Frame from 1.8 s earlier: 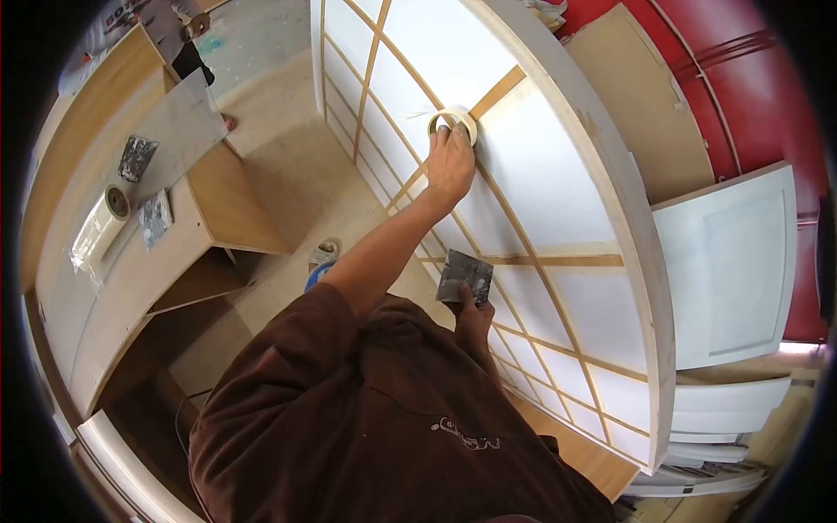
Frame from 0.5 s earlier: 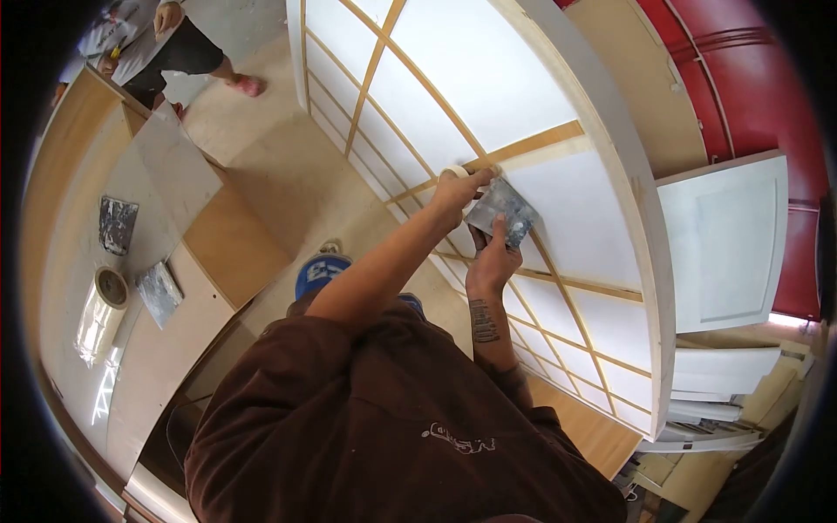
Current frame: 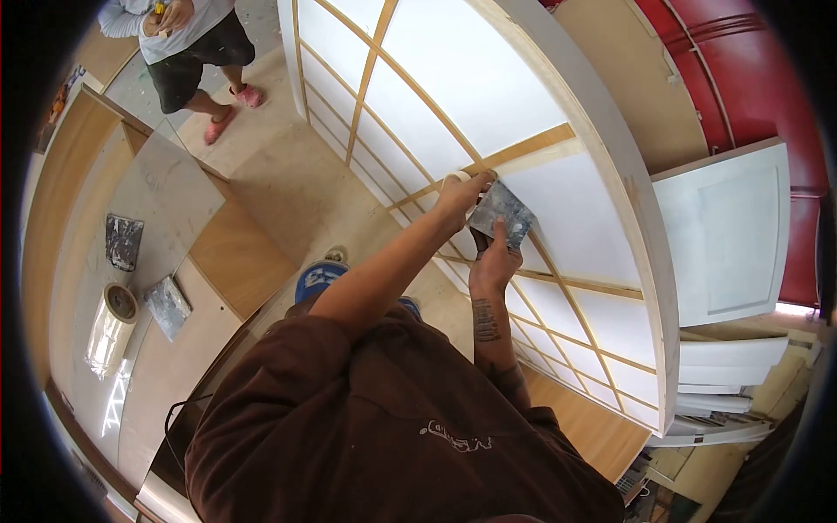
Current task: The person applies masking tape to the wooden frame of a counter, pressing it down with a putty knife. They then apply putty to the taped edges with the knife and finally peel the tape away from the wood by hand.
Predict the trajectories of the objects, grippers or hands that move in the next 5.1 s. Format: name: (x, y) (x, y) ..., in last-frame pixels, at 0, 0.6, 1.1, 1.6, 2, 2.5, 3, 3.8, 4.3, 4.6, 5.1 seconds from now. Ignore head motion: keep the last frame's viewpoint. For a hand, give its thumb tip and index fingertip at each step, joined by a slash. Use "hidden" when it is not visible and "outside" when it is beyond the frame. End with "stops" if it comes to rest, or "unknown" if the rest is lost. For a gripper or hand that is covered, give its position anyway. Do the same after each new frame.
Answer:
roll of cream masking tape: (456, 183) (457, 181) (457, 180) (457, 191) (422, 214) (376, 273) (416, 324) (513, 257) (521, 258) (524, 256) (513, 254)
paint-stained metal putty knife: (501, 216) (500, 214) (498, 211) (488, 211) (465, 248) (505, 282) (481, 367) (471, 359) (468, 372) (477, 357) (464, 367)
left hand: (489, 170)/(487, 182) (489, 168)/(485, 181) (492, 168)/(489, 182) (477, 166)/(476, 172) (440, 208)/(438, 202) (392, 275)/(389, 270) (431, 328)/(421, 329) (529, 226)/(518, 225) (538, 226)/(529, 229) (542, 225)/(534, 232) (530, 232)/(521, 236)
right hand: (500, 215)/(496, 211) (497, 214)/(493, 210) (492, 215)/(487, 212) (483, 215)/(476, 214) (460, 251)/(455, 255) (502, 282)/(495, 282) (473, 359)/(475, 363) (475, 353)/(468, 358) (472, 364)/(467, 370) (482, 349)/(475, 355) (467, 360)/(464, 365)

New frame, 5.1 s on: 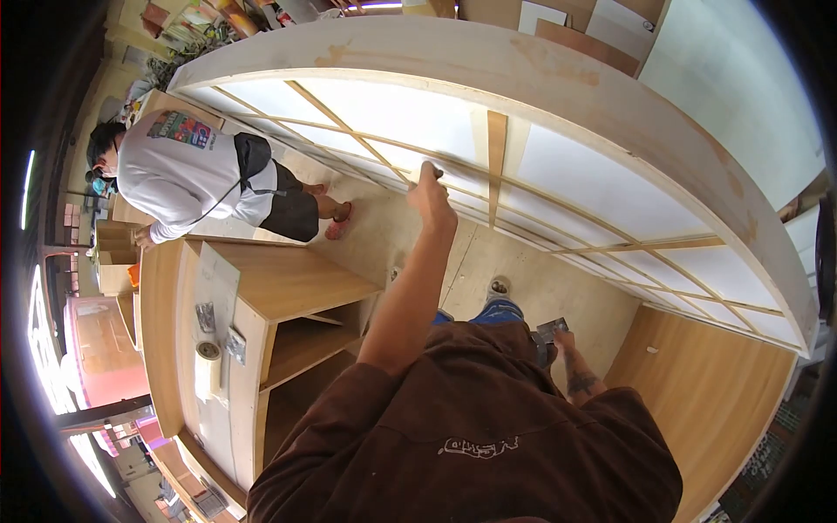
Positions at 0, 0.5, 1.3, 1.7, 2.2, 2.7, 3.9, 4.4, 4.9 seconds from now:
roll of cream masking tape: (437, 190) (442, 186) (446, 253) (412, 232) (336, 226) (310, 246) (347, 274) (358, 280) (365, 272)
paint-stained metal putty knife: (552, 332) (552, 322) (556, 322) (547, 315) (417, 244) (387, 266) (376, 273) (389, 273) (395, 272)
left hand: (433, 159)/(437, 168) (430, 149)/(434, 155) (432, 229)/(452, 238) (421, 233)/(433, 233) (340, 249)/(343, 235) (304, 272)/(307, 260) (339, 300)/(342, 295) (359, 314)/(359, 303) (365, 315)/(367, 297)
right hand: (551, 323)/(552, 330) (551, 312)/(551, 320) (550, 311)/(556, 320) (543, 312)/(555, 309) (421, 244)/(426, 232) (389, 258)/(385, 244) (352, 215)/(354, 223) (353, 230)/(355, 233) (358, 230)/(360, 231)

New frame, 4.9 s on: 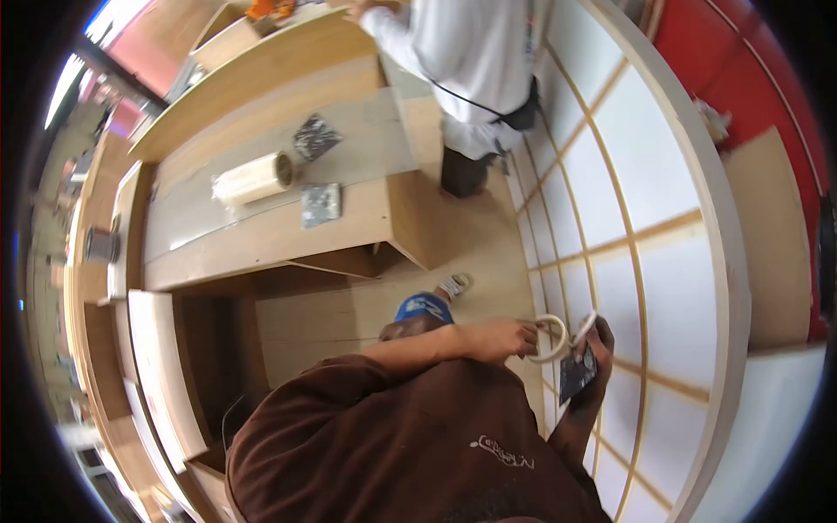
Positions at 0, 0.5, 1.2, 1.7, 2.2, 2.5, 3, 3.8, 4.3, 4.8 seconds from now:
roll of cream masking tape: (548, 339) (561, 332) (532, 329) (529, 327) (523, 325) (529, 330) (525, 314) (504, 314) (523, 287) (525, 260)
paint-stained metal putty knife: (575, 374) (577, 367) (549, 366) (546, 367) (541, 369) (540, 370) (524, 364) (527, 365) (521, 369) (538, 337)
left hand: (508, 360)/(526, 353) (527, 361)/(544, 345) (545, 308)/(549, 299) (538, 309)/(541, 304) (537, 310)/(537, 307) (536, 311)/(535, 305) (515, 300)/(518, 294) (514, 292)/(509, 286) (515, 296)/(511, 289) (527, 273)/(532, 263)
right hand: (589, 321)/(581, 316) (593, 312)/(585, 307) (545, 308)/(544, 304) (540, 311)/(541, 307) (538, 313)/(539, 309) (537, 314)/(541, 310) (537, 305)/(540, 304) (531, 306)/(540, 290) (525, 299)/(531, 299) (554, 282)/(566, 275)

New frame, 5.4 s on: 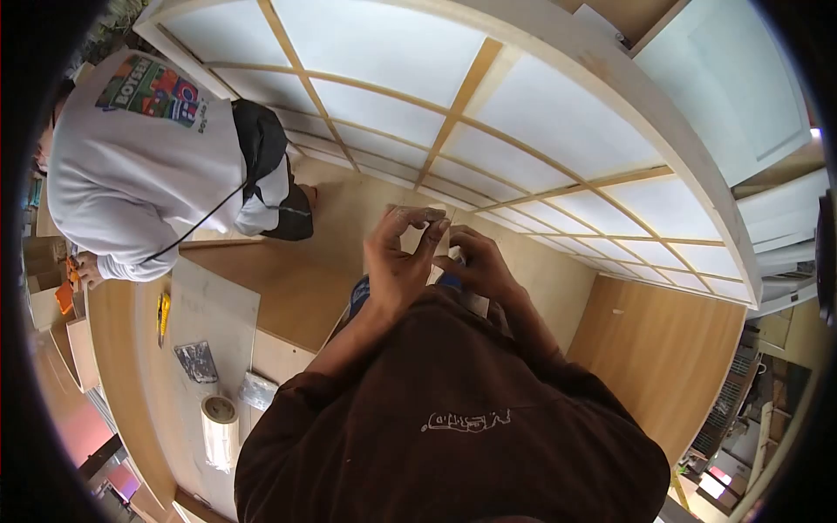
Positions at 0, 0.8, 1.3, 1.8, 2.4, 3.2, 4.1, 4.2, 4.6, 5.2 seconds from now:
roll of cream masking tape: (455, 254) (537, 178) (535, 177) (529, 175) (532, 177) (534, 174) (516, 160) stops
paint-stained metal putty knife: (479, 305) (539, 242) (543, 245) (536, 240) (540, 239) (543, 235) (525, 219) stops
left hand: (435, 221)/(432, 214) (476, 122)/(471, 120) (482, 156)/(476, 139) (506, 140)/(495, 130) (506, 137)/(497, 134) (503, 138)/(498, 134) (470, 122)/(464, 117) (469, 121)/(463, 115) (469, 122)/(465, 117) (468, 117)/(449, 121)
right hand: (436, 263)/(440, 240) (518, 189)/(530, 190) (520, 192)/(529, 188) (512, 191)/(525, 192) (517, 193)/(528, 192) (519, 189)/(530, 188) (498, 182)/(509, 177) (498, 180)/(509, 176) (497, 170)/(510, 173) (493, 170)/(510, 173)

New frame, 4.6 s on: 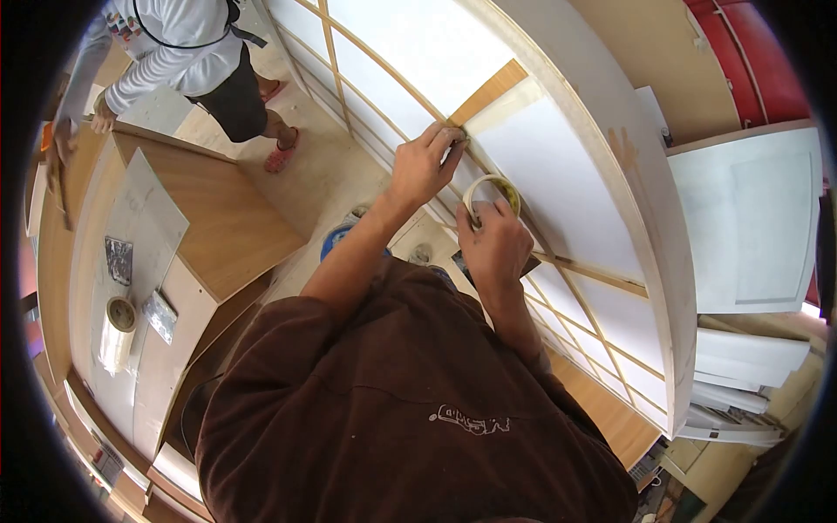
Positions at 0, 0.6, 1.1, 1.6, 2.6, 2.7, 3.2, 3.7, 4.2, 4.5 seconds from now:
roll of cream masking tape: (492, 200) (490, 198) (477, 190) (474, 193) (483, 202) (484, 202) (487, 203) (485, 208) stops
paint-stained metal putty knife: (464, 265) (466, 269) (467, 263) (474, 265) (479, 272) (479, 271) (481, 273) (474, 274) stops
left hand: (460, 142)/(459, 134) (461, 136)/(440, 131) (448, 156)/(442, 143) (470, 169)/(458, 142) (485, 169)/(469, 145) (486, 168)/(469, 144) (474, 166)/(463, 144) (469, 155)/(461, 145) (459, 164)/(474, 157) (460, 167)/(482, 162)
right hand: (462, 204)/(476, 213) (460, 203)/(476, 213) (454, 196)/(469, 205) (453, 198)/(473, 206) (454, 214)/(478, 217) (456, 213)/(480, 216) (462, 215)/(481, 217) stops

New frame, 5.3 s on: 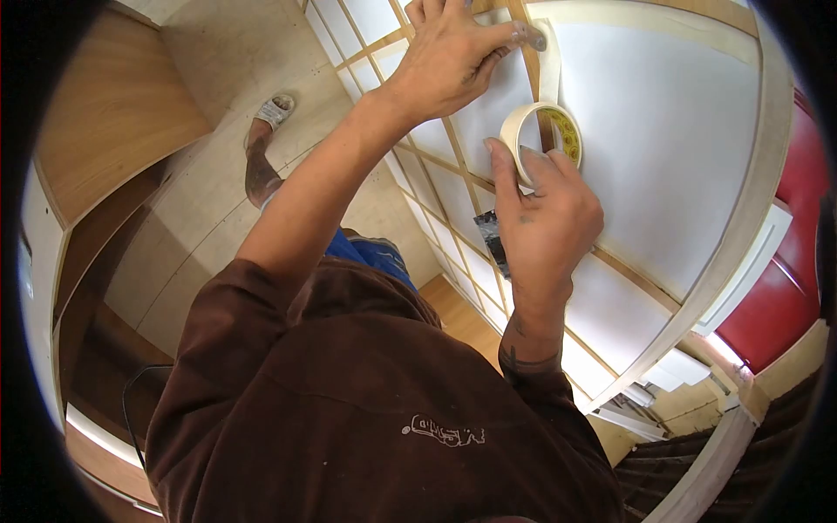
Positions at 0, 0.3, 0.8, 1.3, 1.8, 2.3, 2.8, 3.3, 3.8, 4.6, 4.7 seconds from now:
roll of cream masking tape: (541, 143) (546, 148) (560, 183) (559, 184) (558, 183) (557, 181) (545, 181) stops
paint-stained metal putty knife: (493, 242) (493, 248) (508, 267) (510, 270) (511, 268) (509, 268) (496, 265) (500, 263) (503, 263) (511, 265) (510, 266)
left hand: (490, 45)/(535, 46) (492, 51)/(537, 52) (509, 61)/(536, 53) (554, 87)/(516, 85) (551, 88)/(538, 113) (552, 97)/(553, 127) (549, 98)/(553, 125) (554, 98)/(554, 126) (553, 96)/(550, 130) (539, 92)/(544, 64) (532, 48)/(533, 19)
right hand: (499, 147)/(517, 172) (511, 143)/(526, 179) (537, 163)/(543, 210) (534, 165)/(540, 210) (536, 164)/(542, 207) (533, 163)/(541, 207) (519, 163)/(528, 205) (522, 160)/(532, 203) stops

